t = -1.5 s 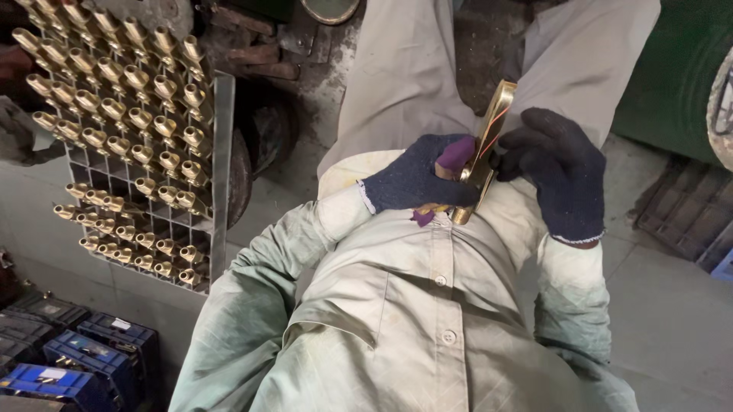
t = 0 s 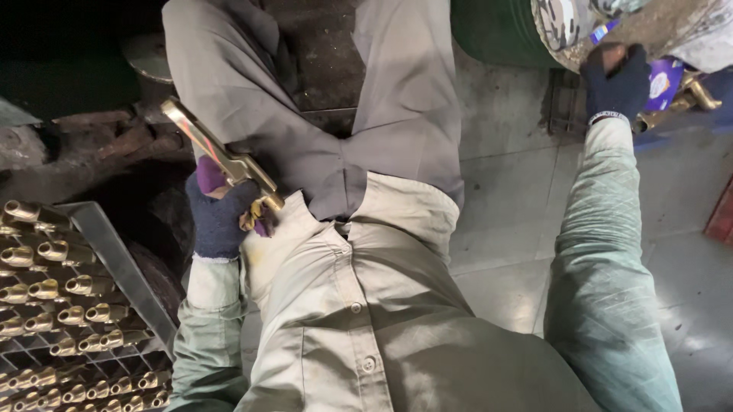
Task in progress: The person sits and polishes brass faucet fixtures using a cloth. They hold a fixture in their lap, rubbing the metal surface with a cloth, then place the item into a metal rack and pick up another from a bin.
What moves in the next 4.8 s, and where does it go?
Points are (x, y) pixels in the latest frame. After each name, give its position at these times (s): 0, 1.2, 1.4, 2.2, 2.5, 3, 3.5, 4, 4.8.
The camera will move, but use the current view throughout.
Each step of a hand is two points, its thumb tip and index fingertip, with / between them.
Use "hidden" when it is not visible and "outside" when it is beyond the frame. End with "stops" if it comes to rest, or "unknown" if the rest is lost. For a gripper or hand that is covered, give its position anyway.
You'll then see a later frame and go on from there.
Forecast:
brass faucet fixture: (227, 160) (213, 172) (218, 172) (320, 199) (341, 208) (380, 209) (323, 237) (331, 208) (309, 73)
yellow and purple cloth: (254, 217) (234, 237) (238, 236) (313, 265) (333, 274) (289, 256) (300, 235) (319, 201) (310, 73)
brown polishing compound bar: (610, 56) (296, 45) (322, 36) (610, 74) (581, 99) stops
left hand: (251, 187)/(243, 166) (241, 203)/(230, 178) (244, 200)/(236, 179) (328, 236)/(329, 208) (352, 248)/(350, 221) (291, 216)/(287, 164) (291, 197)/(308, 160) (302, 155)/(314, 141) (285, 33)/(318, 34)
right hand: (588, 59)/(633, 36) (288, 54)/(285, 43) (320, 51)/(313, 31) (593, 73)/(622, 69) (574, 99)/(627, 70) (355, 251)/(356, 193) (324, 309)/(326, 219) (312, 276)/(315, 208) (291, 120)/(281, 105)

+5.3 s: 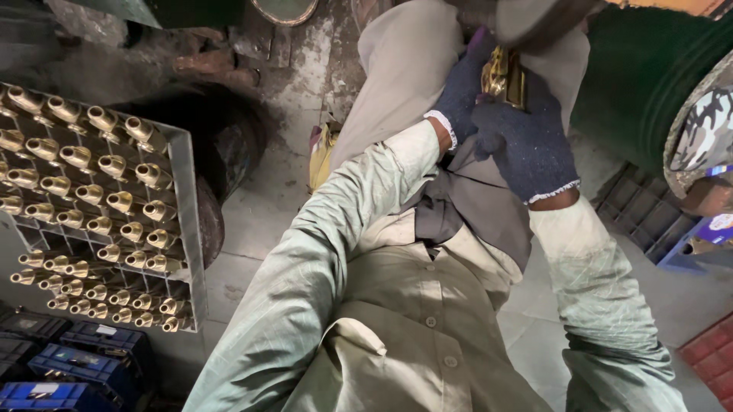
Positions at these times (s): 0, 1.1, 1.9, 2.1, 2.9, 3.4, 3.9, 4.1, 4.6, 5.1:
brass faucet fixture: (512, 80) (505, 76) (474, 275) (474, 286) (473, 281) (471, 277) (471, 272) (472, 268) stops
yellow and purple cloth: (493, 76) (489, 76) (450, 264) (450, 274) (450, 269) (450, 262) (449, 257) (449, 254) stops
left hand: (488, 21)/(528, 34) (483, 24)/(517, 24) (472, 221)/(498, 207) (473, 237)/(500, 217) (471, 234)/(499, 205) (467, 226)/(496, 203) (468, 221)/(495, 198) (469, 215)/(495, 195) (469, 212)/(497, 189) (466, 209)/(494, 187)
right hand: (481, 125)/(475, 113) (484, 117)/(484, 103) (423, 322)/(482, 243) (425, 320)/(494, 269) (420, 330)/(489, 259) (419, 328)/(484, 255) (419, 325)/(485, 253) (422, 325)/(483, 248) (426, 323)/(477, 243) (422, 322)/(477, 247)

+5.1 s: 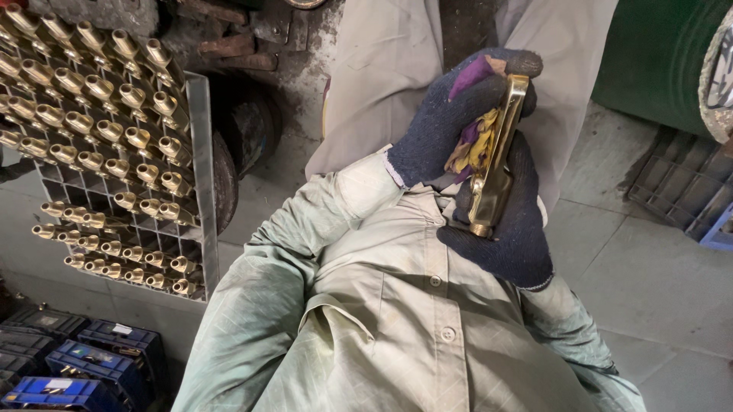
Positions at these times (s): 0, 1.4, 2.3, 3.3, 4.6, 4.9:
brass faucet fixture: (498, 158) (499, 157) (497, 147) (503, 64) outside outside
yellow and purple cloth: (474, 144) (474, 144) (475, 134) (482, 70) hidden hidden
left hand: (493, 86)/(522, 68) (487, 88)/(504, 79) (493, 78)/(518, 62) (488, 9)/(497, 4) outside outside
right hand: (445, 237)/(505, 142) (447, 236)/(500, 143) (447, 231)/(497, 135) (460, 115)/(500, 42) (509, 29)/(500, 11) (506, 27)/(501, 11)

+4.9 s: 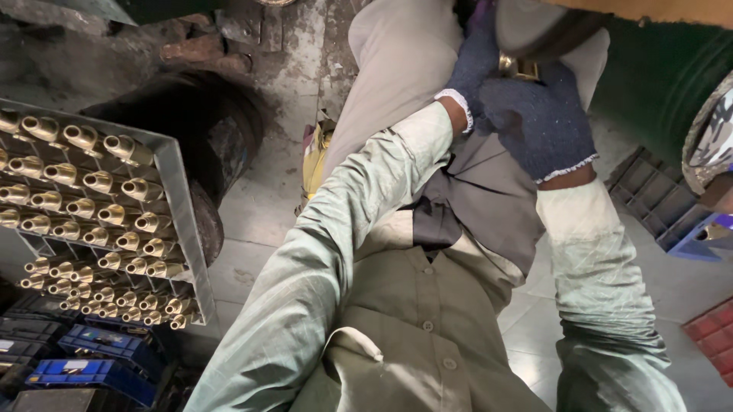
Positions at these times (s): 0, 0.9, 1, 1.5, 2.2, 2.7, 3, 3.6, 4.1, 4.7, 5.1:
brass faucet fixture: (520, 66) (482, 281) (483, 297) (477, 303) (477, 289) (475, 301) (476, 303) (494, 283) (482, 312) (495, 307) (484, 282)
yellow and purple cloth: hidden (462, 262) (462, 278) (455, 288) (453, 276) (453, 294) (454, 296) (449, 317) (451, 318) (455, 365) (463, 273)
left hand: (513, 15)/outside (478, 218)/(499, 198) (480, 237)/(505, 217) (470, 259)/(495, 226) (468, 242)/(490, 212) (470, 266)/(495, 232) (471, 267)/(497, 237) (469, 300)/(486, 296) (481, 306)/(508, 303) (488, 349)/(517, 326) (493, 244)/(517, 211)
right hand: (494, 111)/(488, 94) (424, 338)/(494, 265) (422, 345)/(495, 285) (422, 359)/(490, 277) (427, 339)/(477, 266) (424, 344)/(488, 287) (422, 341)/(484, 280) (471, 322)/(476, 268) (471, 334)/(465, 275) (437, 291)/(456, 259) (436, 321)/(493, 263)

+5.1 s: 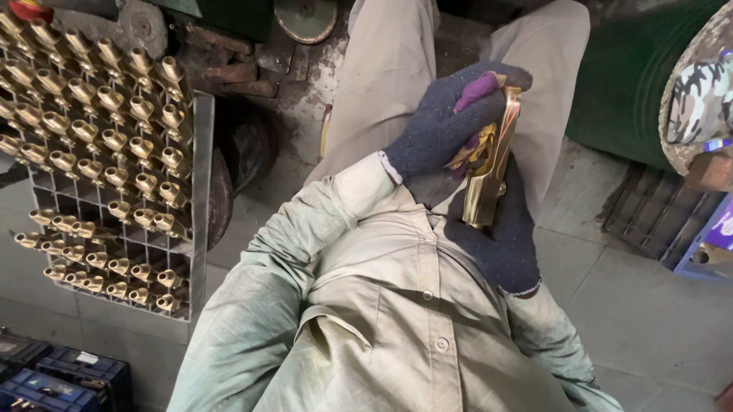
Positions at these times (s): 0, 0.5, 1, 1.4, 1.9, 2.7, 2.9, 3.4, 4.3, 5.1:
brass faucet fixture: (494, 160) (493, 76) (492, 48) (495, 48) (499, 45) (503, 36) (500, 31) (494, 33) (488, 186) (486, 176)
yellow and purple cloth: (474, 152) (473, 88) (477, 62) (479, 64) (482, 64) (485, 56) (482, 52) (480, 60) (473, 174) (472, 167)
left hand: (500, 103)/(517, 79) (490, 30)/(502, 37) (492, 17)/(508, 18) (495, 22)/(508, 14) (487, 24)/(506, 19) (491, 30)/(491, 10) (489, 16)/(490, 5) outside/(513, 6) (493, 126)/(515, 107) (488, 137)/(507, 111)
right hand: (448, 221)/(500, 147) (455, 112)/(469, 83) (467, 66)/(474, 51) (472, 90)/(470, 66) (478, 75)/(477, 55) (483, 74)/(478, 49) (479, 66)/(479, 41) (487, 72)/(493, 37) (435, 251)/(502, 166) (434, 244)/(500, 156)

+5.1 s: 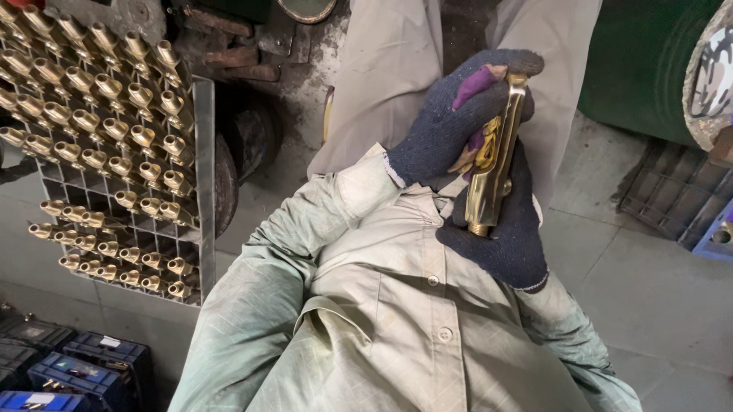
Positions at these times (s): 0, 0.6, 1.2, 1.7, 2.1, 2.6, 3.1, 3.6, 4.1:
brass faucet fixture: (495, 158) (500, 130) outside outside outside (501, 137) (496, 157) stops
yellow and purple cloth: (480, 149) (483, 124) hidden hidden hidden (483, 131) (479, 152) stops
left hand: (497, 117)/(517, 88) (503, 70)/(521, 54) outside outside outside (485, 81)/(504, 59) (488, 116)/(501, 80) (490, 121)/(506, 90) (490, 128)/(502, 100)
right hand: (441, 229)/(510, 136) (446, 200)/(508, 115) (489, 44)/(480, 17) (487, 40)/(482, 13) (485, 27)/(482, 8) (457, 214)/(512, 116) (451, 229)/(512, 133) (449, 238)/(513, 134) (447, 235)/(510, 137)

